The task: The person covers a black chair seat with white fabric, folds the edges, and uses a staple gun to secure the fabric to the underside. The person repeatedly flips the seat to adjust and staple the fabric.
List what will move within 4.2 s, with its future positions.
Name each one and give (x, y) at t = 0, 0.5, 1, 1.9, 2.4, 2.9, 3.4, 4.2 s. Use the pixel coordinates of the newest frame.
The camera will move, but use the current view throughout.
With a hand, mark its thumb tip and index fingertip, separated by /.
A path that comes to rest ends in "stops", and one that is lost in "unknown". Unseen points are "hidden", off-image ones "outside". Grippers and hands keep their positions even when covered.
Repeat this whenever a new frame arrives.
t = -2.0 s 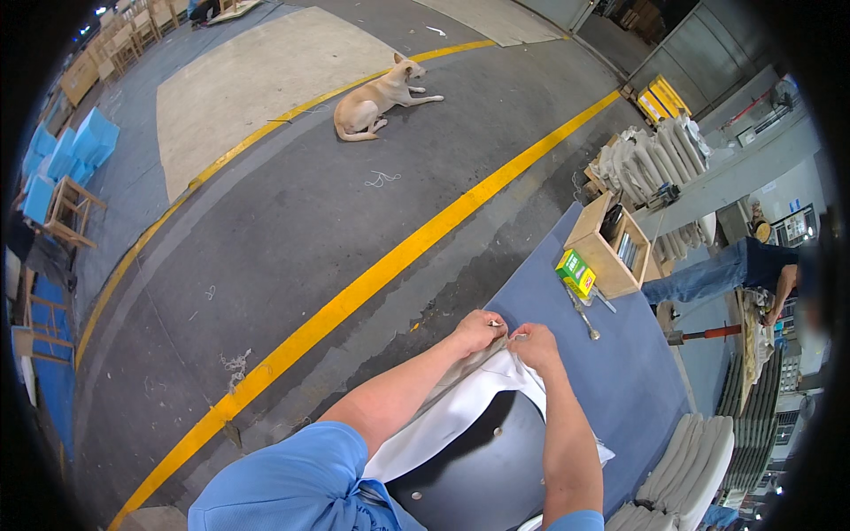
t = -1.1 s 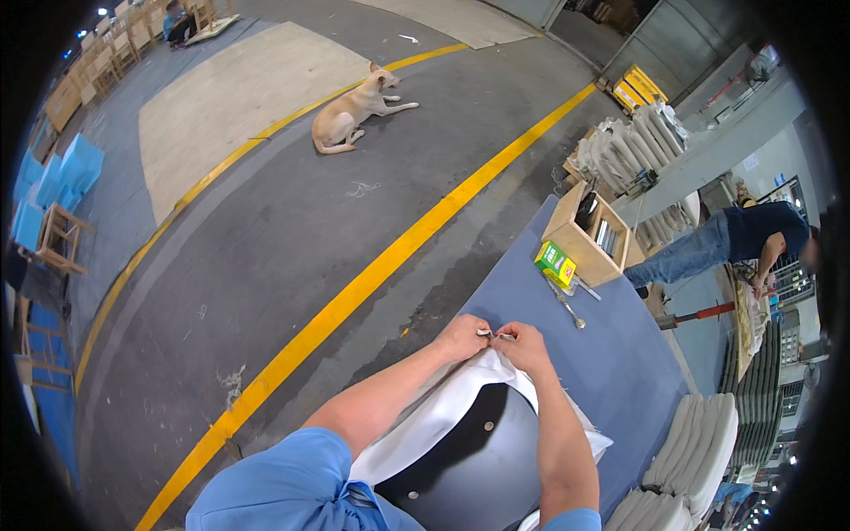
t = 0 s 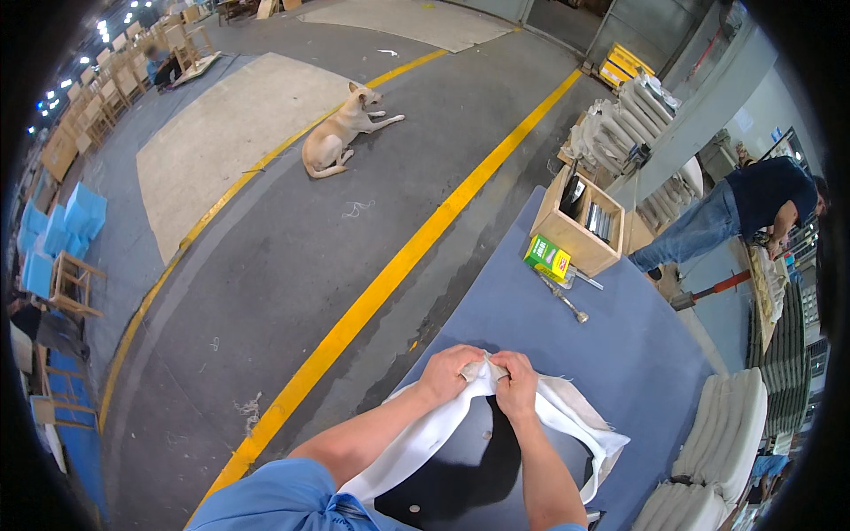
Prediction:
left hand: (476, 369)/(482, 356) (473, 373)/(481, 359) (466, 373)/(481, 351) (475, 365)/(479, 356) (480, 351)/(477, 355) (478, 352)/(480, 357) (481, 356)/(480, 352) (477, 375)/(482, 357)
right hand: (509, 375)/(496, 361) (503, 376)/(492, 358) (498, 374)/(489, 356) (498, 371)/(487, 356) (487, 357)/(488, 356) (485, 359)/(488, 358) (486, 361)/(487, 357) (500, 374)/(492, 361)

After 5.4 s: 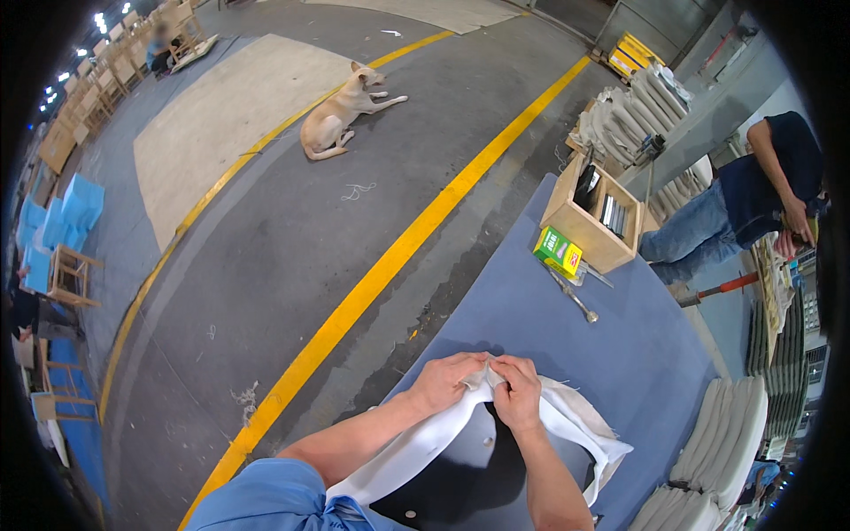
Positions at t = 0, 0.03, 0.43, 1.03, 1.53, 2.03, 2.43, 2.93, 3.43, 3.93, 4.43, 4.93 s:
silver pneumatic staple gun: hidden hidden hidden hidden (591, 526) (591, 526) (591, 526) outside outside (604, 507) (511, 396) (502, 391)
left hand: (467, 380)/(484, 365) (467, 381)/(484, 366) (469, 378)/(483, 363) (469, 380)/(483, 367) (468, 353)/(486, 350) (479, 350)/(489, 351) (489, 350)/(488, 349) (491, 353)/(492, 346) (483, 362)/(487, 344) (487, 365)/(488, 344) (497, 368)/(497, 348) (496, 371)/(499, 348)
right hand: (506, 380)/(494, 363) (505, 381)/(494, 364) (504, 375)/(495, 365) (496, 377)/(491, 374) (495, 379)/(489, 379) (491, 380)/(486, 379) (487, 389)/(483, 381) (594, 519)/(603, 517) (564, 525)/(577, 523) (606, 491)/(613, 479) (509, 374)/(514, 367) (502, 376)/(506, 369)

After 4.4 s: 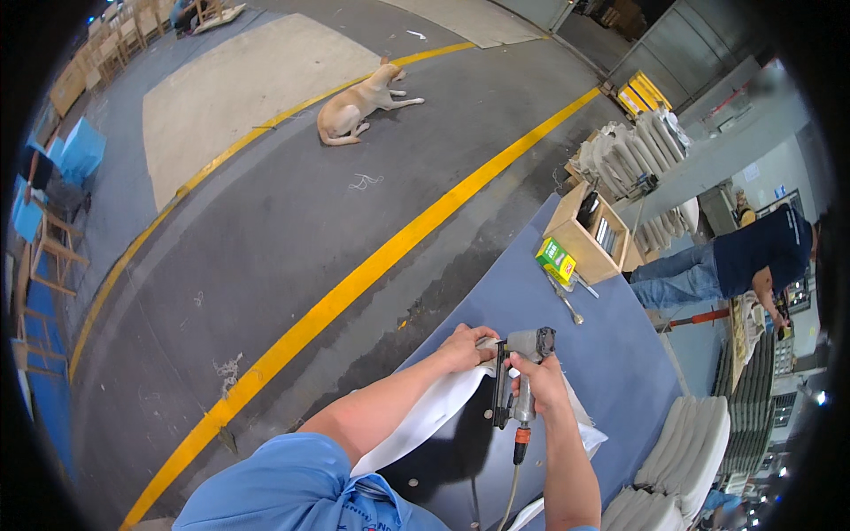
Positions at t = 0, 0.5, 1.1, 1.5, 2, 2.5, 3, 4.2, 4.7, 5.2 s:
black chair seat with white fabric cover: (470, 447) (471, 448) (475, 451) (475, 460) (489, 466) (485, 459) (488, 461) (496, 468) (498, 465) (508, 470)
silver pneumatic staple gun: (521, 368) (514, 364) (517, 383) (566, 519) outside stops
left hand: (496, 355)/(496, 338) (495, 357)/(498, 337) (494, 356)/(496, 337) (492, 353)/(492, 330) (544, 412)/(553, 399) (553, 468)/(552, 460) (544, 459)/(543, 454) (570, 412)/(570, 401) (558, 407)/(556, 406) (566, 410)/(561, 414)
right hand: (512, 356)/(515, 351) (507, 356)/(508, 352) (508, 372)/(519, 358) (554, 510)/(587, 492) (540, 528)/(568, 517) (548, 468)/(547, 466) (547, 471)/(541, 472) (572, 426)/(563, 424) (571, 425)/(569, 421) (569, 429)/(574, 419)

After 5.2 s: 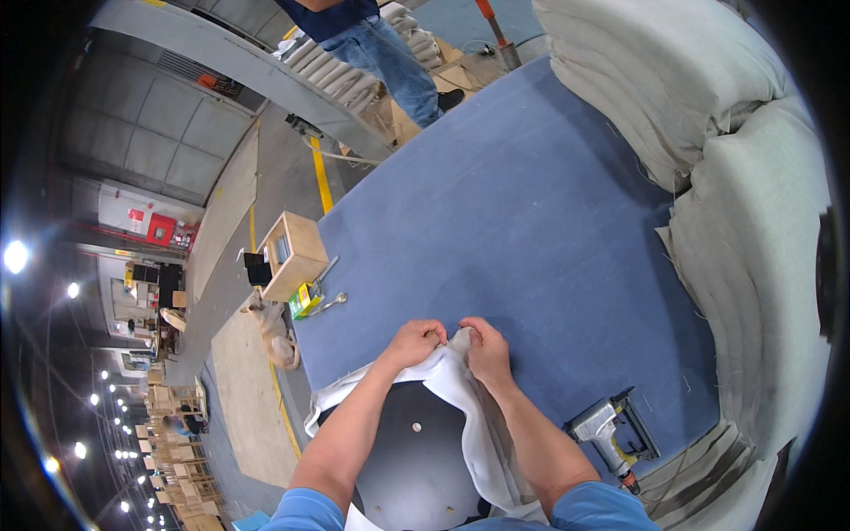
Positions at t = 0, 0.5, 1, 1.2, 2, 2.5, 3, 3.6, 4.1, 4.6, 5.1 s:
right hand: (474, 331)/(464, 321) (470, 337)/(457, 331) (471, 334)/(460, 329) (474, 333)/(462, 326) (466, 335)/(452, 335) (461, 336)/(456, 336) (457, 343)/(459, 337) stops

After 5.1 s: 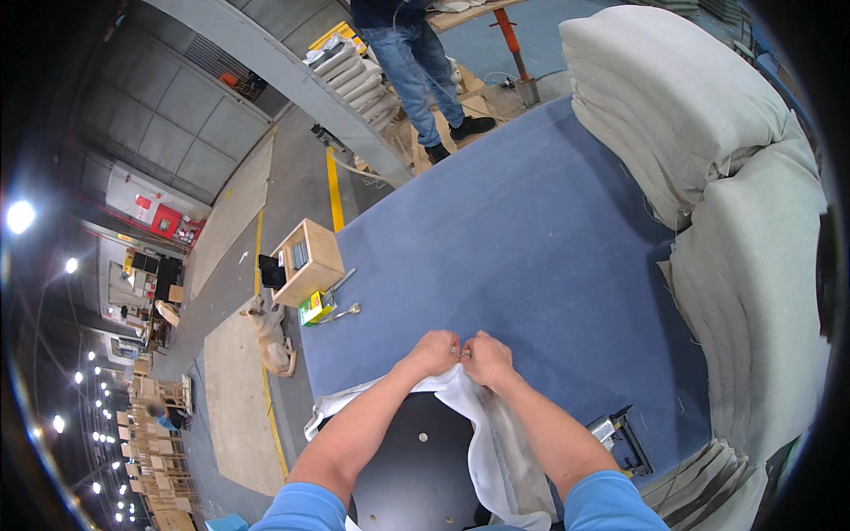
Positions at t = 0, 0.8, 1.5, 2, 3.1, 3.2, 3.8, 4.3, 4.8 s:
left hand: (455, 354)/(455, 350) (460, 357)/(454, 354) (454, 360)/(451, 356) (448, 363)/(453, 361) (455, 358)/(459, 355) (455, 358)/(458, 355) (447, 364)/(456, 360) (431, 379)/(450, 369) (429, 383)/(445, 372)
right hand: (464, 358)/(465, 354) (468, 357)/(469, 354) (467, 359)/(467, 357) (466, 369)/(467, 365) (473, 369)/(475, 362) (471, 368)/(472, 361) (471, 371)/(471, 367) (464, 386)/(461, 379) (462, 390)/(457, 380)

